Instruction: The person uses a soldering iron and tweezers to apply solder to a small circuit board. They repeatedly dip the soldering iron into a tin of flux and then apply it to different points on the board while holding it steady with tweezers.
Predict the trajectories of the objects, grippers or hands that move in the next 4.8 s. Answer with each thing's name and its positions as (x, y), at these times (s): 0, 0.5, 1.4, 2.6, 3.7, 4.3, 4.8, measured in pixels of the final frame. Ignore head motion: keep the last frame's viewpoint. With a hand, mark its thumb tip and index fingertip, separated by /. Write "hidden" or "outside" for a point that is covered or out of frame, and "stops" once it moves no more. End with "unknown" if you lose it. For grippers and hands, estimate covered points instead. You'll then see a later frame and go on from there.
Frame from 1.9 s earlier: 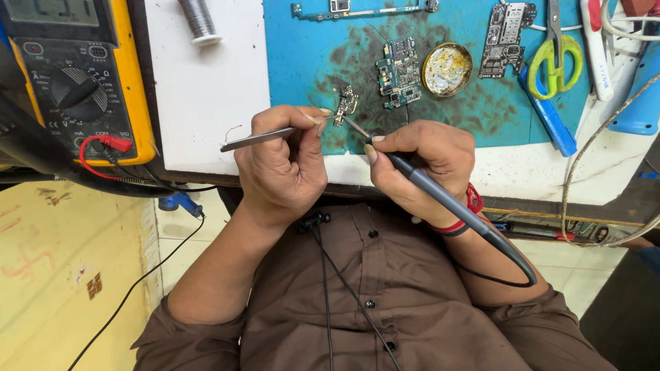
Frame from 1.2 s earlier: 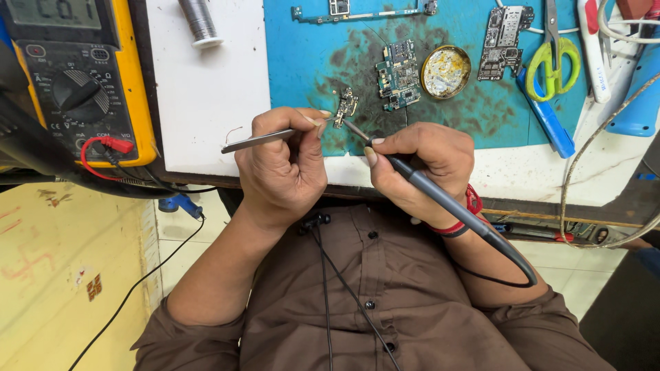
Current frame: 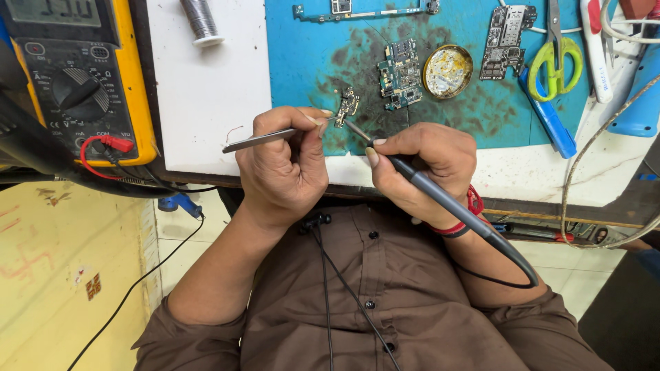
grey soldering iron: (438, 194) (439, 194) (438, 195) (426, 195) (508, 180) (516, 186) (514, 188)
metal tweezers: (274, 136) (275, 136) (274, 136) (285, 120) (518, 141) (531, 137) (527, 144)
small circuit board: (348, 105) (348, 105) (348, 105) (362, 121) stops
left hand: (317, 123)/(303, 118) (318, 122)/(304, 117) (317, 123)/(303, 117) (320, 116)/(302, 106) (359, 128)/(336, 134) (353, 133)/(342, 78) (353, 133)/(342, 84)
right hand: (374, 153)/(383, 147) (373, 153)/(384, 148) (372, 155)/(382, 148) (378, 129)/(380, 107) (489, 112)/(499, 97) (500, 112)/(513, 105) (496, 116)/(512, 115)

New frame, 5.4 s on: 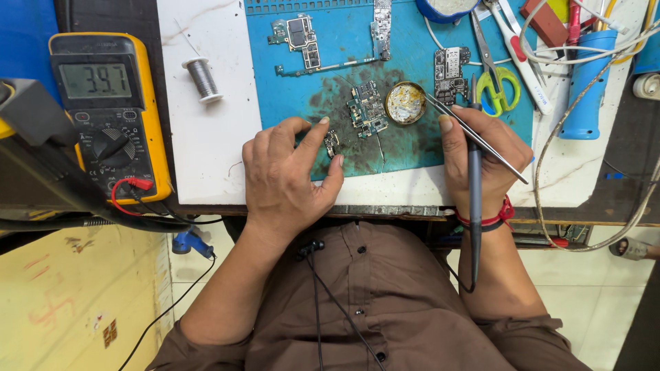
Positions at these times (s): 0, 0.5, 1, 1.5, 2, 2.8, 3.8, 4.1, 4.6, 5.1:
grey soldering iron: (474, 183) (470, 187) (451, 187) (501, 181) (434, 207) (425, 217) (418, 213) stops
metal tweezers: (476, 139) (476, 146) (459, 153) (497, 137) (425, 169) (391, 173) (278, 157) (295, 162) stops
left hand: (336, 159)/(324, 123) (345, 161)/(328, 120) (405, 160)/(401, 113) (401, 157)/(402, 120) (391, 160)/(403, 145) (352, 154)/(364, 140) (318, 152)/(313, 145) stops
right hand: (446, 117)/(459, 112) (447, 118)/(455, 115) (436, 122)/(445, 118) (470, 119)/(475, 109) (401, 152)/(410, 141) (374, 182)/(392, 165) (373, 179)/(382, 166) (363, 183)/(374, 174) stops

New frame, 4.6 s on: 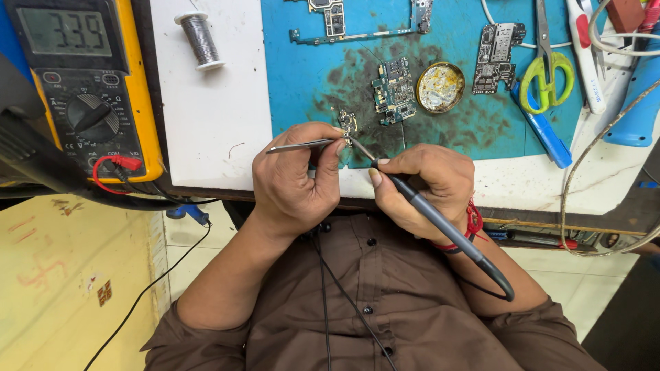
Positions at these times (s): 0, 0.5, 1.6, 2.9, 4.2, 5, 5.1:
grey soldering iron: (433, 214) (433, 212) (434, 212) (375, 167) (451, 207) stops
metal tweezers: (306, 145) (302, 144) (305, 144) (244, 150) (294, 150) stops
left hand: (339, 139)/(334, 134) (335, 136)/(329, 133) (336, 138)/(331, 133) (298, 138)/(278, 125) (336, 137)/(330, 133) stops
right hand: (374, 173)/(387, 166) (374, 172)/(386, 165) (377, 172)/(386, 165) (348, 139)/(344, 100) (385, 169)/(397, 161) stops

